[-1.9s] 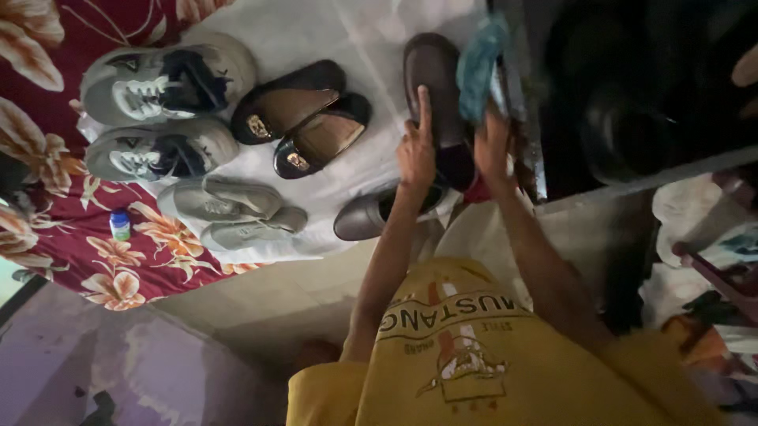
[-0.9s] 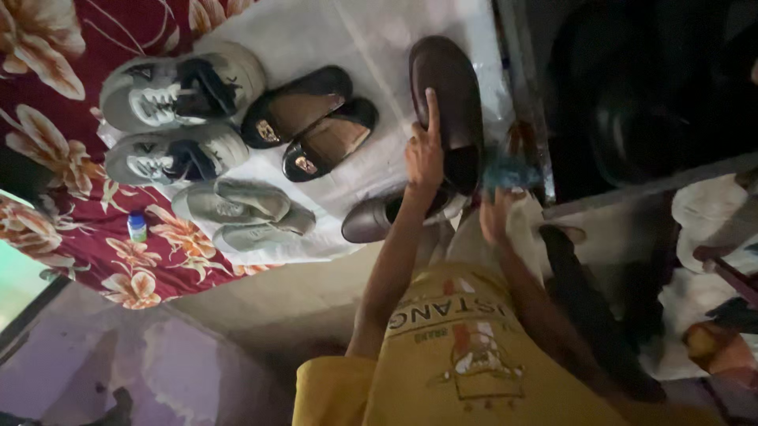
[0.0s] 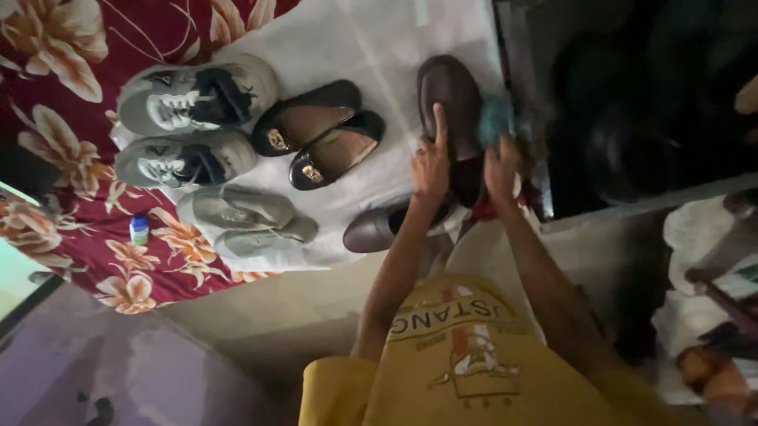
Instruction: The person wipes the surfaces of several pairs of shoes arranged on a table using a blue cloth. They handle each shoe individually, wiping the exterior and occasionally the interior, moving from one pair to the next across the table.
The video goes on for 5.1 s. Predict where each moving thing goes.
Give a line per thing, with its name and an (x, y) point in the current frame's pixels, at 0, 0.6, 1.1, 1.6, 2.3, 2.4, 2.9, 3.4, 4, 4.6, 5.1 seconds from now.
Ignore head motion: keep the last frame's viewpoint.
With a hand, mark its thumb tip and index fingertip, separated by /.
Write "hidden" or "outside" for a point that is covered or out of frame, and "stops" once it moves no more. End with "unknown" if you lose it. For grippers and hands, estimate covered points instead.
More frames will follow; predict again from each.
blue cloth: (496, 120) (467, 116) (446, 55) (453, 72) (429, 96) (454, 92) (485, 149) (361, 145) (307, 199) (362, 103) (354, 123)
brown leather loafer: (452, 122) (455, 114) (456, 123) (455, 127) (460, 155) (472, 160) (472, 139) (420, 115) (436, 92) stops
black flat with gold buckle: (307, 117) (307, 117) (307, 117) (307, 117) (307, 117) (307, 117) (307, 117) (307, 117) (384, 112) (433, 127) (439, 131)
left hand: (432, 148)/(438, 112) (453, 154)/(463, 127) (437, 84)/(443, 59) (445, 111)/(444, 83) (430, 116)/(430, 94) (455, 127)/(453, 108) (485, 168)/(484, 147) (367, 155)/(345, 147) (328, 210)/(296, 204) (362, 129)/(360, 106) (372, 149)/(370, 133)
right hand: (489, 139)/(492, 129) (452, 196)/(460, 163) (445, 181)/(450, 160) (442, 175)/(445, 161) (477, 197)/(486, 177) (497, 188)/(500, 179) (525, 155)/(512, 169) (461, 147)/(474, 133) (411, 162)/(380, 145) (429, 167)/(419, 153) (428, 164)/(420, 154)

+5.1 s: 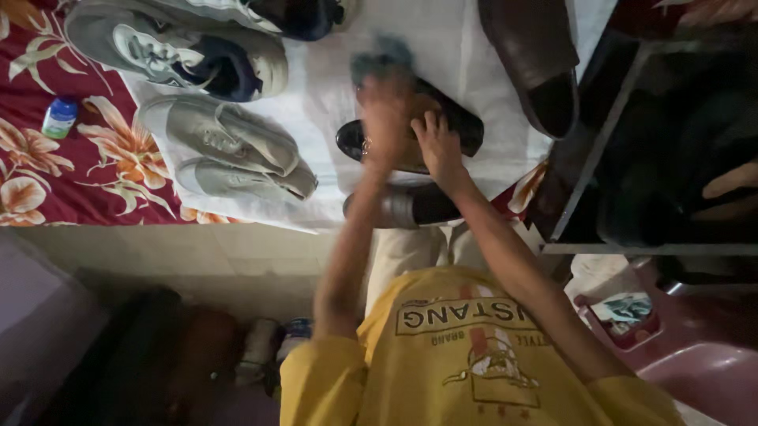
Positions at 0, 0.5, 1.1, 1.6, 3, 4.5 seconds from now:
blue cloth: (385, 59) (434, 76) (415, 50) (383, 101) (378, 139) (353, 150)
black flat with gold buckle: (436, 109) (429, 106) (434, 107) (433, 104) (434, 112) (416, 93)
black flat with gold buckle: (391, 144) (391, 144) (391, 144) (391, 144) (391, 144) (361, 184)
left hand: (393, 96)/(396, 78) (431, 115)/(439, 87) (410, 100)/(419, 74) (388, 146)/(392, 124) (383, 171)/(389, 153) (372, 172)/(353, 157)
right hand: (427, 136)/(420, 124) (421, 141)/(427, 109) (448, 141)/(425, 110) (447, 135)/(431, 110) (447, 138)/(435, 118) (436, 186)/(428, 169)

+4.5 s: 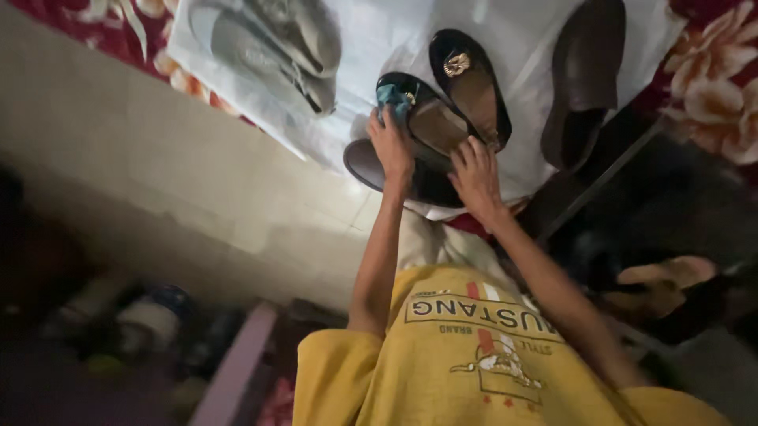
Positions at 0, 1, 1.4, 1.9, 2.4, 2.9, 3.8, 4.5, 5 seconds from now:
blue cloth: (394, 102) (467, 102) (452, 84) (406, 58) (466, 97) (445, 86) (435, 79) (408, 72) (426, 79)
black flat with gold buckle: (431, 121) (445, 119) (443, 122) (441, 121) (435, 121) (432, 124) (442, 124) (452, 128) (456, 131)
left hand: (400, 132)/(391, 108) (460, 133)/(463, 115) (449, 115)/(454, 99) (427, 99)/(426, 79) (459, 138)/(461, 114) (443, 112)/(444, 91) (452, 111)/(451, 101) (426, 101)/(428, 92) (442, 127)/(442, 114)
right hand: (453, 173)/(454, 153) (520, 105)/(517, 127) (508, 109)/(509, 133) (511, 106)/(515, 127) (502, 103)/(506, 125) (497, 110)/(499, 130) (448, 165)/(440, 143) (444, 168)/(440, 153) (442, 168)/(437, 151)

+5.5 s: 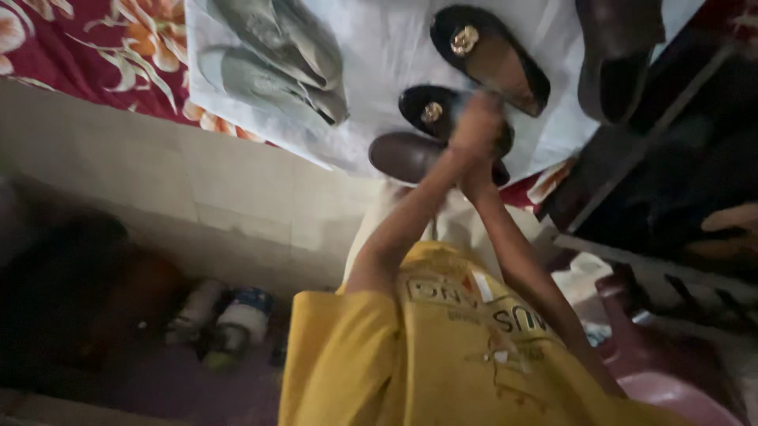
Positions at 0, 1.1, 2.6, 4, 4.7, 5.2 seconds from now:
blue cloth: (474, 99) (404, 80) outside outside (496, 15) outside
black flat with gold buckle: (490, 59) (491, 72) (501, 60) (487, 72) (502, 76) (502, 67)
black flat with gold buckle: (454, 118) (446, 139) stops
left hand: (491, 115)/(493, 98) (412, 117)/(409, 78) (466, 27)/outside (480, 54)/(477, 32) (468, 60)/(481, 30) (487, 47)/(502, 20)
right hand: (452, 155)/(447, 137) (517, 123)/(516, 117) (506, 126)/(510, 114) (463, 106)/(473, 89) (469, 109)/(474, 97) (471, 102)/(482, 97)

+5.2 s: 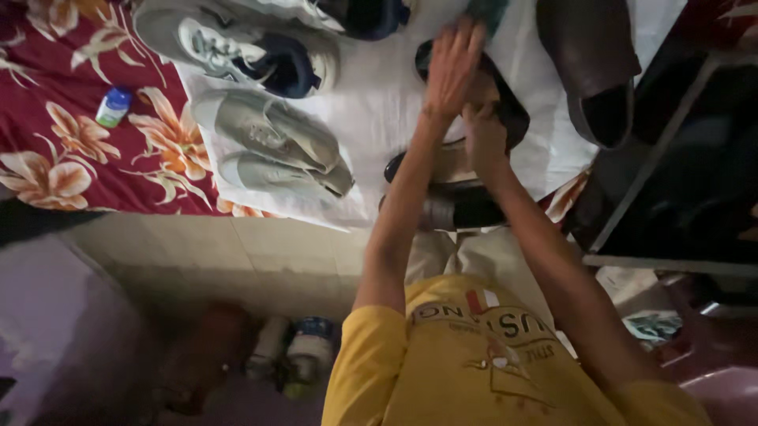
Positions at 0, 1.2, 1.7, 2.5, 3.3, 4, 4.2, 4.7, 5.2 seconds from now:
blue cloth: (486, 14) (449, 70) (486, 42) (380, 161) (448, 159) (390, 153) (398, 127) (372, 138) (428, 146)
brown leather loafer: (450, 209) (450, 209) (450, 209) (450, 209) (436, 170) (410, 179) (409, 198) (403, 204) (407, 196)
black flat with gold buckle: (480, 90) (474, 101) (472, 96) (457, 75) stops
black flat with gold buckle: (448, 164) (448, 164) (448, 164) (448, 153) (486, 49) stops
left hand: (465, 72)/(471, 46) (502, 59)/(510, 37) (481, 81)/(491, 54) (400, 189)/(386, 173) (443, 177)/(437, 161) (417, 178)/(408, 167) (416, 153)/(409, 140) (412, 149)/(404, 138) (443, 163)/(433, 153)
right hand: (469, 119)/(479, 111) (478, 139)/(473, 121) (480, 139)/(482, 130) (484, 133)/(482, 114) (488, 205)/(486, 185) (472, 200)/(477, 198) (473, 211)/(485, 210) (469, 171)/(479, 172) (477, 158)/(491, 163)

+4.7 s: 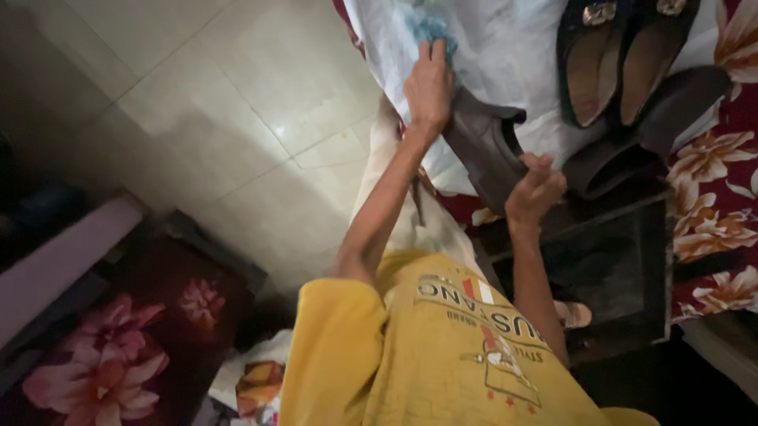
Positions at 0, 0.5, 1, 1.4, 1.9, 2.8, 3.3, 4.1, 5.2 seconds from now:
blue cloth: (429, 31) (493, 97) (502, 142) (519, 133) (460, 78) (502, 137) (478, 136) (463, 123) (478, 32)
brown leather loafer: (649, 133) (649, 133) (649, 133) (649, 133) (649, 133) (649, 133) (663, 154) (539, 105) (549, 118)
brown leather loafer: (486, 144) (480, 137) (473, 122) (475, 113) (486, 139) (467, 148) (492, 166) (475, 144) (464, 150)
left hand: (459, 84)/(463, 65) (489, 126)/(491, 108) (495, 156)/(500, 147) (503, 151)/(514, 134) (471, 122)/(475, 100) (486, 152)/(503, 144) (484, 190)/(493, 149) (476, 150)/(470, 125) (476, 62)/(496, 61)
right hand: (547, 159)/(524, 162) (551, 149)/(532, 160) (550, 152)/(534, 158) (546, 155)/(537, 169) (466, 149)/(472, 153) (490, 179)/(490, 178) (610, 163)/(615, 183) (517, 170)/(519, 144) (480, 143)/(485, 124)

